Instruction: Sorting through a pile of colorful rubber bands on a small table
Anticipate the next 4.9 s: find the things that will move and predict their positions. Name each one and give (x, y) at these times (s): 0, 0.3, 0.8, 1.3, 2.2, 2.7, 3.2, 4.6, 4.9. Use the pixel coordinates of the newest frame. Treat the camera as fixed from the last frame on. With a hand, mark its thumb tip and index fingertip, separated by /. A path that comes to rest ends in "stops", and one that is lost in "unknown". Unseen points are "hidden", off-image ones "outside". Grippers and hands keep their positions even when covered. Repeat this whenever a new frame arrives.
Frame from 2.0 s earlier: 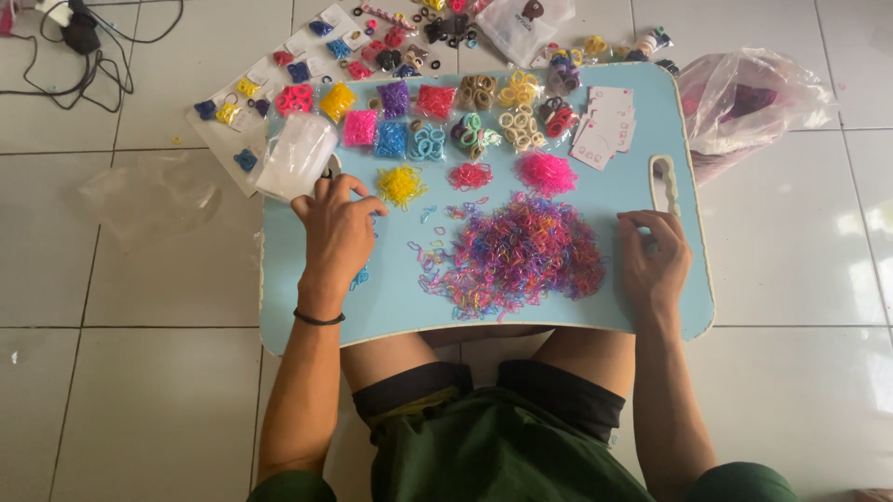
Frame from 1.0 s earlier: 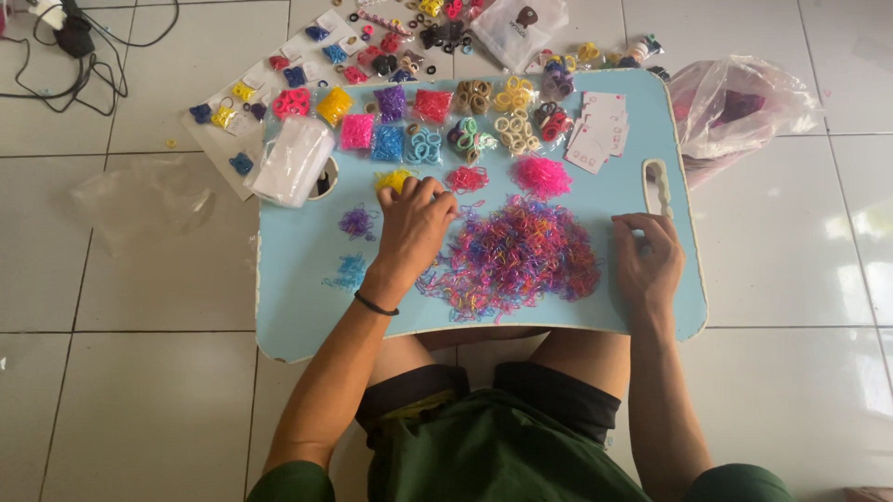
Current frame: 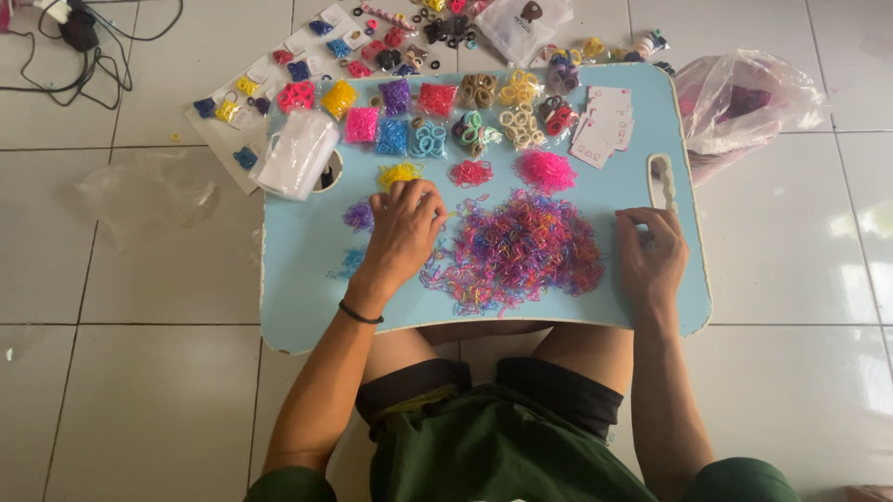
left hand: (440, 221)/(435, 221) (446, 217)/(442, 214) (416, 189)/(414, 194) (385, 175)/(385, 172) (427, 250)/(421, 252) (434, 258)/(430, 256) (435, 257)/(433, 255) (466, 239)/(464, 241) (467, 234)/(466, 237)
right hand: (621, 218)/(621, 214) (622, 219)/(621, 215) (622, 218)/(621, 214) (622, 219)/(622, 214) (621, 220)/(621, 216) (624, 218)/(622, 215) (622, 219)/(623, 216) (480, 260)/(488, 225) (469, 246)/(477, 227)

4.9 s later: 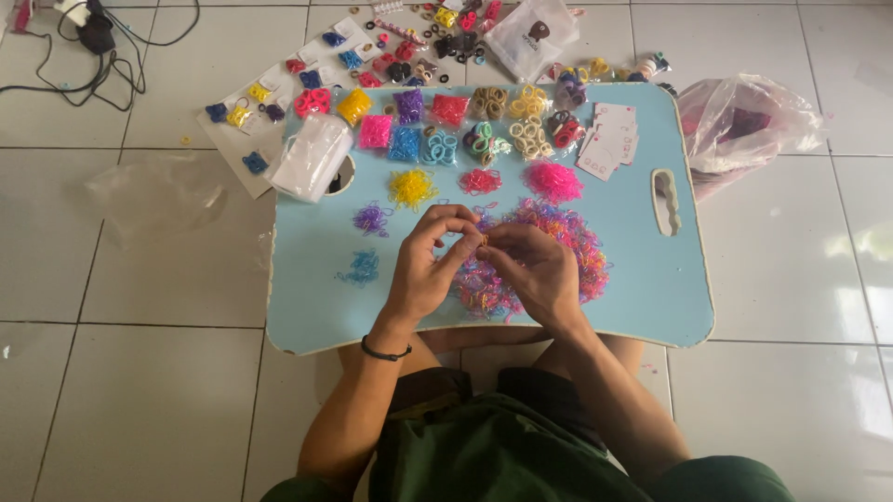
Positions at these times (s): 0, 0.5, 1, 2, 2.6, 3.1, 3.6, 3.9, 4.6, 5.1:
left hand: (479, 236)/(477, 239) (476, 231)/(477, 230) (469, 235)/(473, 218) (447, 224)/(451, 219) (398, 176)/(400, 177) (423, 204)/(424, 190) (542, 281)/(511, 216) (545, 270)/(526, 217) (523, 252)/(524, 218) (526, 254)/(532, 227)
right hand: (479, 248)/(487, 231) (486, 244)/(490, 235) (482, 243)/(480, 238) (526, 223)/(527, 215) (609, 223)/(613, 217) (619, 239)/(620, 232) (617, 237)/(620, 227) (592, 261)/(606, 228) (519, 280)/(535, 224) (532, 266)/(539, 232)

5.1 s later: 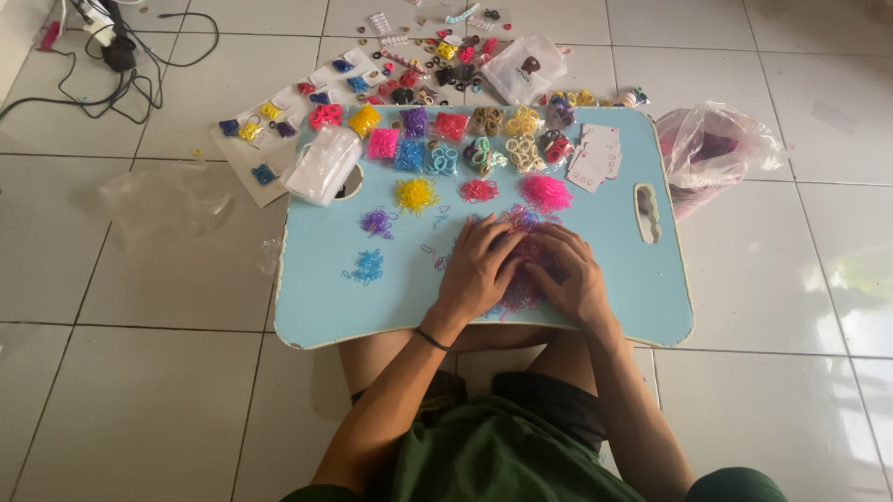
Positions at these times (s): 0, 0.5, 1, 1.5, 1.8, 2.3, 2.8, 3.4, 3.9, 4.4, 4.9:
pile of mixed-color rubber bands: (522, 259) (517, 263) (521, 264) (519, 262) (509, 261) (510, 261) (526, 254) (501, 263) (503, 257) (518, 258) (518, 261)
left hand: (520, 257)/(525, 232) (512, 259)/(518, 239) (496, 245)/(501, 228) (486, 246)/(493, 229) (487, 247)/(487, 221) (487, 246)/(487, 223) (489, 248)/(486, 224) (465, 234)/(476, 218) (470, 235)/(477, 219) (502, 247)/(498, 225) (493, 246)/(496, 228)
right hand: (525, 266)/(532, 235) (533, 259)/(529, 245) (543, 247)/(542, 236) (546, 246)/(550, 232) (499, 262)/(496, 240) (513, 243)/(510, 241) (405, 330)/(360, 266) (487, 258)/(485, 232) (496, 269)/(500, 250) (526, 261)/(548, 209) (532, 259)/(564, 206)

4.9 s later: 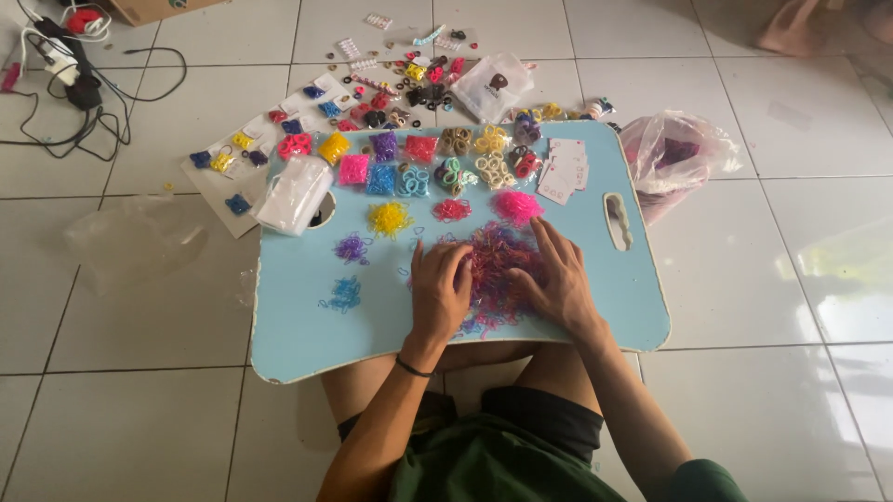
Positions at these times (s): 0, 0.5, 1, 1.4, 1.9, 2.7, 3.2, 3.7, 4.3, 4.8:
left hand: (469, 263)/(470, 246) (454, 266)/(444, 248) (451, 269)/(448, 248) (461, 267)/(463, 258) (467, 261)/(469, 256) (473, 250)/(472, 244) (469, 252)/(465, 238) (440, 254)/(439, 243) (464, 265)/(455, 236) (459, 265)/(449, 237)
right hand: (509, 273)/(535, 219) (512, 270)/(535, 220) (515, 268)/(538, 221) (515, 269)/(538, 222) (517, 266)/(539, 223) (474, 253)/(474, 242) (491, 229)/(495, 223) (533, 196)/(535, 186) (504, 256)/(500, 233) (487, 265)/(486, 234)

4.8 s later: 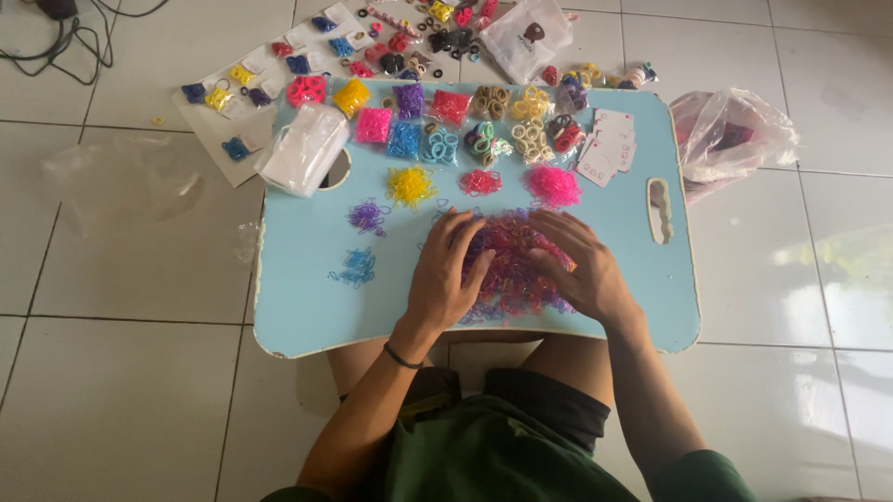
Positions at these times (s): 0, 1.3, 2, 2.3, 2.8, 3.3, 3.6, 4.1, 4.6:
left hand: (492, 252)/(483, 220) (479, 252)/(486, 220) (464, 265)/(476, 240) (472, 258)/(481, 242) (462, 251)/(468, 239) (473, 254)/(475, 249) (477, 242)/(476, 239) (472, 238)/(476, 232) (452, 246)/(450, 244)
right hand: (524, 256)/(526, 221) (524, 266)/(534, 237) (546, 265)/(558, 239) (552, 266)/(562, 244) stops

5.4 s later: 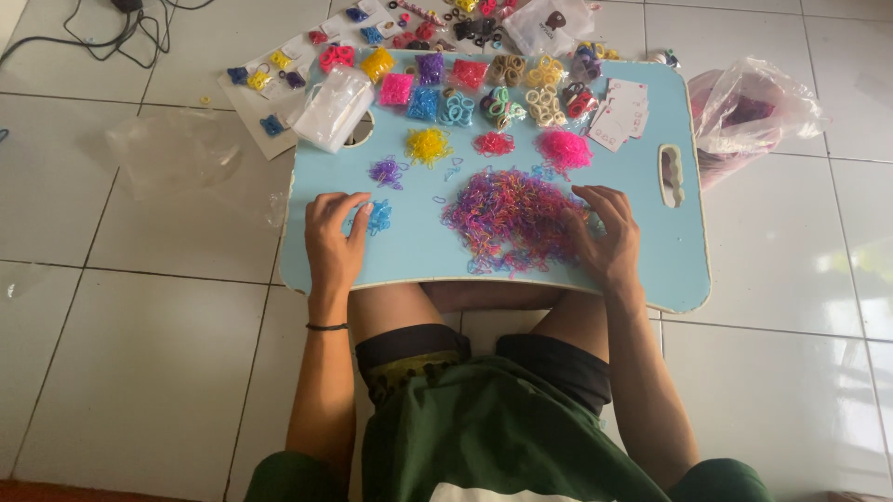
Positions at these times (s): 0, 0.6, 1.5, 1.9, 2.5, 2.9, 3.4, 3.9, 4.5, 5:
left hand: (366, 205)/(368, 197) (430, 186)/(452, 183) (405, 201)/(433, 193) (385, 221)/(406, 211) (401, 246)/(421, 228) (450, 280)/(467, 273) (392, 243)/(402, 236) (476, 279)/(471, 274) (465, 243)/(461, 243) (379, 212)/(375, 212)

